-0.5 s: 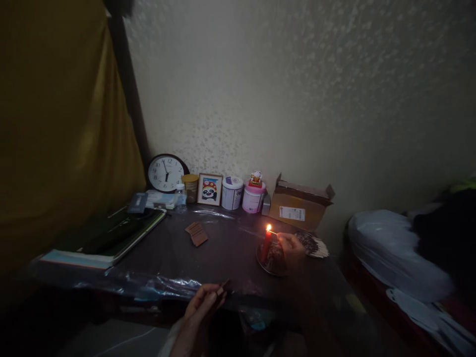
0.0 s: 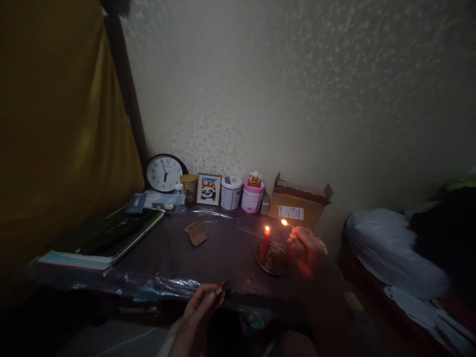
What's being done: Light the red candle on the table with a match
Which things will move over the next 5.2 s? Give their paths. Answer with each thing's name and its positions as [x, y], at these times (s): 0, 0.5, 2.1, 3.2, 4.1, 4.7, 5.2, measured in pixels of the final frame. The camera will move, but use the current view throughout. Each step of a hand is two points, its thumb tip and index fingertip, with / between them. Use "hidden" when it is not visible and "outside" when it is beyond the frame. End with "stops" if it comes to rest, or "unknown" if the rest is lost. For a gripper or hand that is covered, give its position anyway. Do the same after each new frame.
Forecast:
brown matchbox: [222, 288] [208, 283] [223, 289] [232, 294] stops
left hand: [213, 292]/[217, 289] [199, 287]/[202, 284] [215, 293]/[219, 288] unknown

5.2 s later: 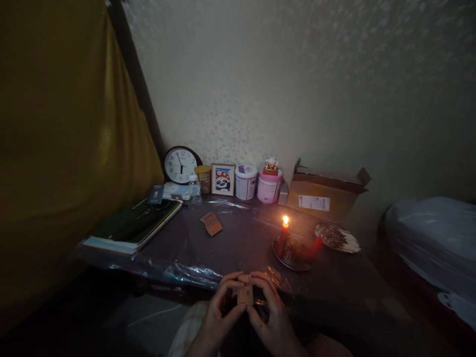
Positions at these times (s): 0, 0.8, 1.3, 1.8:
left hand: [244, 305]/[244, 290] [235, 291]/[240, 278] unknown

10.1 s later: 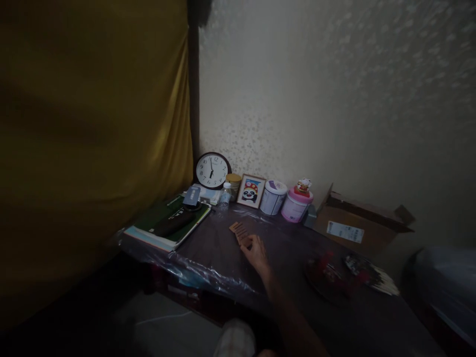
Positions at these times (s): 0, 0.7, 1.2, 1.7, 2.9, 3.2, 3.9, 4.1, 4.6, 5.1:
brown matchbox: [245, 241] [291, 326] outside outside outside outside outside outside outside outside
right hand: [244, 247]/[246, 241] [286, 338]/[283, 311] outside/[301, 343] outside/[312, 348] outside/[307, 345] outside/[307, 344] outside/[300, 339] outside/[301, 337] outside/[305, 343] outside/[310, 354]

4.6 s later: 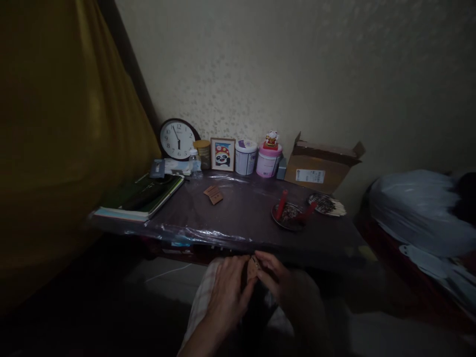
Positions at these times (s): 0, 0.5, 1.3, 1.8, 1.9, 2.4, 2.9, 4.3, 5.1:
brown matchbox: [252, 269] [247, 264] [241, 269] [241, 268] [241, 268] [244, 271] [243, 271] [246, 286] [242, 289]
left hand: [253, 277]/[256, 259] [242, 267]/[240, 254] [233, 266]/[237, 250] [234, 266]/[238, 250] [234, 265]/[237, 250] [236, 268]/[239, 249] [236, 267]/[239, 249] [240, 277]/[250, 260] [237, 274]/[246, 262]
right hand: [261, 272]/[256, 256] [258, 273]/[258, 261] [251, 283]/[254, 280] [250, 282]/[253, 279] [251, 282]/[253, 279] [252, 280]/[257, 280] [250, 280]/[250, 273] [255, 265]/[256, 274] [253, 269]/[243, 273]

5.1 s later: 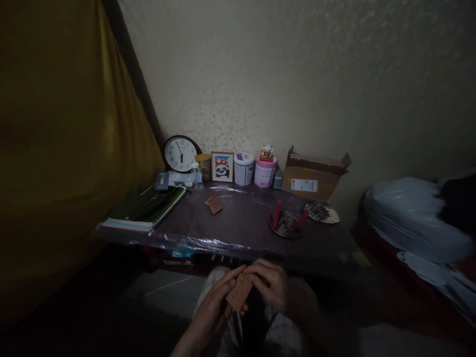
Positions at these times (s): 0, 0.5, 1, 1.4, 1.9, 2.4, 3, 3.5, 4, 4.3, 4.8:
brown matchbox: [239, 292] [238, 293] [237, 295] [238, 299] [239, 302] [238, 298] [239, 287] [242, 286] [242, 278] [243, 271] [246, 267]
wooden matchstick: hidden hidden hidden hidden hidden [253, 279] [248, 265] [248, 264] [261, 254] [272, 250] [276, 256]
right hand: [249, 273]/[240, 276] [248, 277]/[243, 282] [249, 282]/[243, 284] [251, 285]/[243, 286] [253, 288]/[247, 290] [260, 276]/[258, 280] [251, 267]/[251, 273] [251, 268]/[251, 273] [260, 260]/[258, 260] [267, 253]/[265, 261] [270, 256]/[269, 254]

